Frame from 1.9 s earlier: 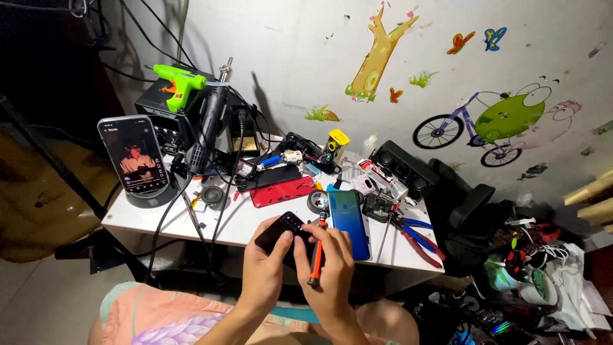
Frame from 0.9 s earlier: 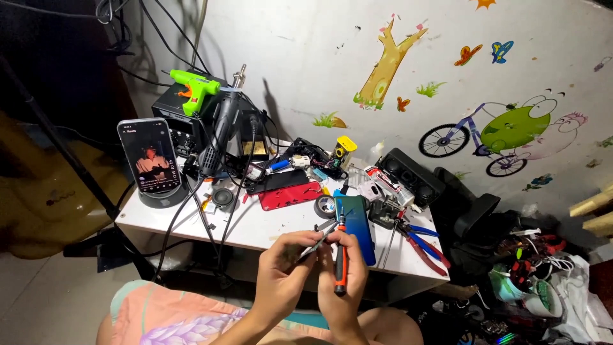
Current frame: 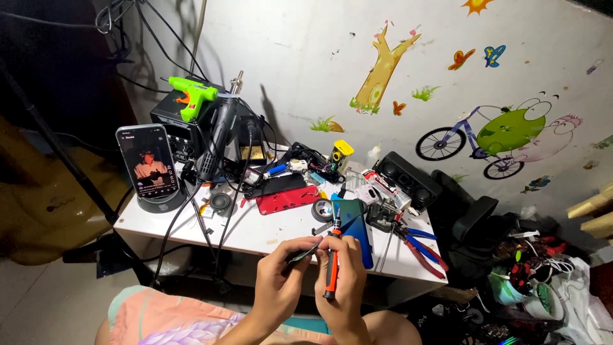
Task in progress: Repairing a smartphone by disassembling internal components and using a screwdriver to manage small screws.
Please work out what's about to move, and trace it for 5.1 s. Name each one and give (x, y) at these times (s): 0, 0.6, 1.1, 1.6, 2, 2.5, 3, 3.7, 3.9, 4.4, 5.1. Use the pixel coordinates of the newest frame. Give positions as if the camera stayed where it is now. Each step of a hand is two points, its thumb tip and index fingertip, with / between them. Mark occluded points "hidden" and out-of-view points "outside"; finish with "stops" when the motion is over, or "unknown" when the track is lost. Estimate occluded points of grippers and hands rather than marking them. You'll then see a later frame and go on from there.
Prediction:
black smartphone with back cover removed: (316, 245) (312, 240) (311, 240) (315, 249) (315, 250) (313, 253) (312, 252) (318, 256) (325, 273) (335, 287) (355, 285)
orange and black screwdriver: (332, 261) (325, 268) (326, 267) (333, 265) (334, 265) (335, 264) (335, 263) (369, 278) (413, 281) (408, 283) (426, 266)
left hand: (307, 255)/(313, 248) (296, 248)/(304, 240) (299, 252)/(307, 244) (305, 261)/(313, 249) (307, 260)/(315, 249) (308, 259)/(315, 250) (306, 259)/(315, 248) (296, 243)/(303, 226) (285, 248)/(298, 222) (291, 257)/(307, 233) (312, 269)/(311, 265)
right hand: (323, 248)/(321, 248) (311, 256)/(315, 237) (316, 254)/(314, 243) (322, 249)/(321, 248) (324, 250)/(322, 249) (325, 251)/(323, 249) (325, 250)/(323, 250) (351, 256)/(347, 248) (386, 266)/(389, 249) (398, 288)/(394, 284) (420, 282)/(400, 275)

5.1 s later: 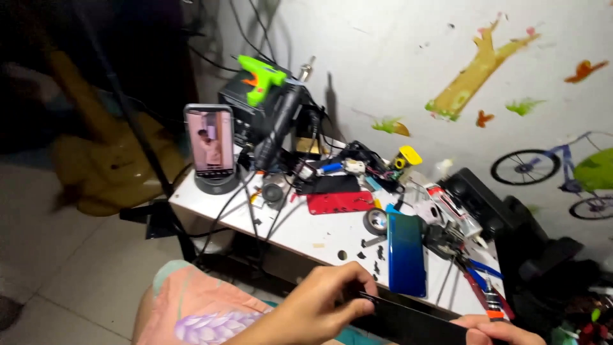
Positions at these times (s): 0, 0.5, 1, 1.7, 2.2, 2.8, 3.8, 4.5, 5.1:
black smartphone with back cover removed: (412, 323) (410, 279) (395, 272) (398, 269) (399, 272) (400, 276) (304, 215) (293, 217) (280, 221)
orange and black screwdriver: (496, 316) (481, 322) (401, 315) (403, 319) (405, 318) (400, 320) (465, 276) (453, 289) (490, 304)
left hand: (373, 303)/(372, 296) (359, 277)/(358, 277) (370, 286)/(356, 281) (371, 288)/(364, 285) (370, 287)/(363, 287) (369, 291)/(366, 273) (281, 209)/(279, 203) (267, 202)/(274, 196) (259, 197)/(265, 199)
right hand: (486, 334)/(460, 318) (481, 311)/(475, 305) (378, 281)/(378, 271) (380, 285)/(378, 295) (381, 283)/(378, 286) (386, 284)/(388, 276) (452, 268)/(450, 259) (447, 281)/(437, 272) (488, 311)/(480, 297)

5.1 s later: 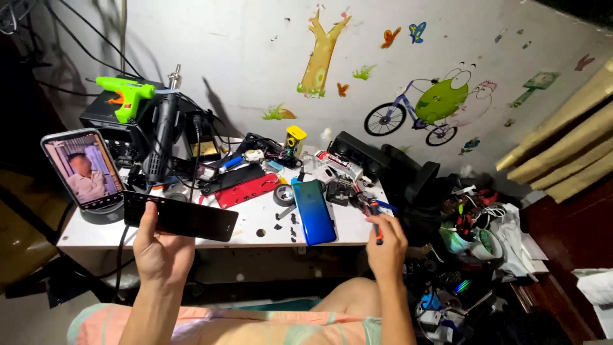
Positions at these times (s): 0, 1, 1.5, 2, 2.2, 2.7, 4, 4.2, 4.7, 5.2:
black smartphone with back cover removed: (182, 218) (190, 218) (197, 218) (198, 218) (197, 218) (194, 220) (202, 220) (203, 220) (206, 220) (213, 221)
orange and black screwdriver: (375, 222) (395, 200) (395, 200) (397, 204) (399, 194) (352, 124) (312, 124) (311, 123) (309, 116) (319, 113)
left hand: (151, 202)/(159, 202) (163, 201)/(172, 200) (172, 201)/(181, 202) (175, 201)/(180, 201) (174, 200)/(179, 202) (173, 202)/(178, 201) (184, 201)/(192, 200) (187, 201)/(193, 199) (190, 200)/(196, 195) (199, 202)/(203, 196)
right hand: (376, 228)/(368, 220) (384, 205)/(387, 203) (384, 200)/(389, 201) (389, 201)/(387, 201) (394, 198)/(393, 195) (336, 125)/(346, 119) (305, 127)/(310, 117) (305, 127)/(308, 127) (301, 124)/(301, 127) (312, 122)/(312, 99)

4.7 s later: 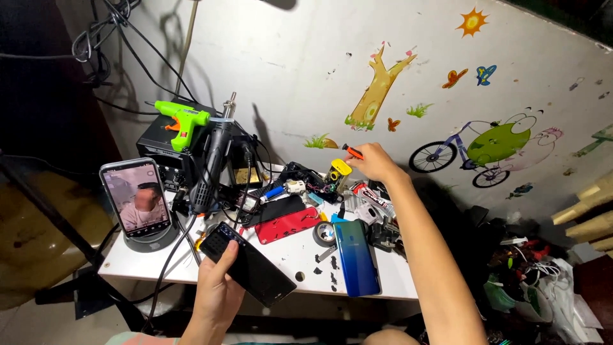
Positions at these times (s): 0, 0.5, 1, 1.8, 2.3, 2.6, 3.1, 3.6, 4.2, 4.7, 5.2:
black smartphone with back cover removed: (247, 265) (255, 266) (270, 285) (290, 307) (283, 317) (279, 316) (275, 313) (276, 310) (273, 308) (273, 310) (257, 288)
orange and black screwdriver: (356, 153) (369, 152) (326, 280) (357, 292) (326, 337) (318, 334) (307, 336) (303, 336) (307, 330) (318, 332) (287, 334)
left hand: (234, 242)/(239, 235) (242, 244)/(246, 236) (268, 265)/(275, 261) (283, 279)/(292, 267) (286, 288)/(293, 280) (280, 286)/(288, 280) (274, 286)/(280, 280) (274, 285)/(279, 283) (271, 284)/(274, 285) (272, 282)/(278, 281) (256, 272)/(259, 271)
right hand: (348, 161)/(347, 163) (361, 161)/(362, 136) (298, 267)/(293, 258) (345, 283)/(329, 267) (320, 325)/(321, 322) (307, 328)/(316, 325) (297, 327)/(308, 335) (292, 328)/(302, 330) (295, 327)/(304, 324) (305, 320)/(313, 319) outside/(272, 311)

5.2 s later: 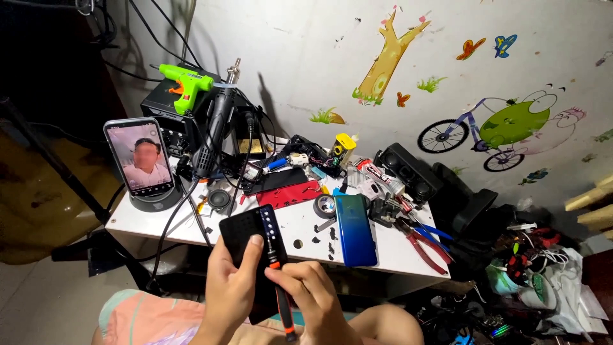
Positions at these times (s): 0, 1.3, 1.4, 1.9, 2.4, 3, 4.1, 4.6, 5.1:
black smartphone with back cover removed: (256, 251) (255, 246) (255, 246) (254, 248) (257, 247) (259, 248) (272, 255) (261, 245) (277, 256)
orange and black screwdriver: (281, 290) (287, 275) (286, 275) (282, 276) (282, 276) (285, 277) (299, 279) (292, 262) (302, 248)
left hand: (255, 236)/(259, 235) (255, 235)/(255, 231) (255, 235)/(255, 231) (257, 236)/(257, 229) (258, 235)/(258, 229) (262, 236)/(262, 231) (274, 238)/(275, 229) (265, 235)/(260, 228) (266, 249)/(274, 225)
right hand: (276, 336)/(267, 270) (285, 279)/(284, 260) (280, 279)/(282, 261) (274, 281)/(281, 266) (275, 282)/(282, 267) (277, 283)/(285, 269) (297, 290)/(299, 270) (288, 270)/(292, 257) (304, 253)/(300, 244)

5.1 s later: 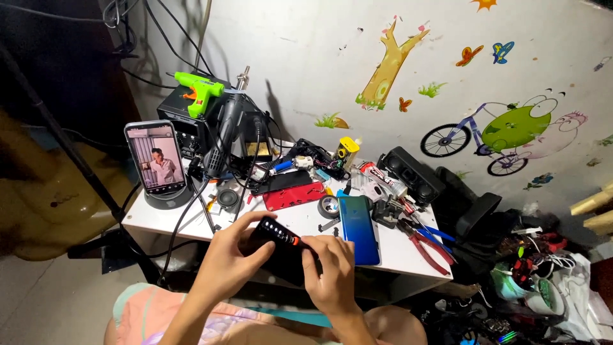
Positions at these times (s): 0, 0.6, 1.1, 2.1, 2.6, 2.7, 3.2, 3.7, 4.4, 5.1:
black smartphone with back cover removed: (281, 251) (299, 255) (300, 258) (295, 269) (296, 281) (296, 281) (295, 278) (294, 280) (300, 282) (286, 285)
orange and black screwdriver: (305, 244) (317, 246) (320, 244) (320, 251) (321, 253) (320, 253) (319, 257) (320, 261) (325, 264) (316, 278)
left hand: (270, 244)/(278, 222) (291, 248)/(295, 238) (292, 254)/(297, 242) (296, 263)/(303, 253) (293, 268)/(298, 261) (294, 268)/(297, 262) (286, 273)/(293, 265) (257, 282)/(284, 268) (272, 276)/(289, 268) (284, 252)/(301, 250)
right hand: (306, 249)/(303, 240) (301, 250)/(318, 245) (305, 246)/(320, 244) (300, 257)/(316, 252) (299, 259)/(314, 256) (298, 262)/(314, 257) (299, 267)/(314, 260) (299, 273)/(313, 265) (307, 267)/(317, 266) (300, 268)/(305, 278)

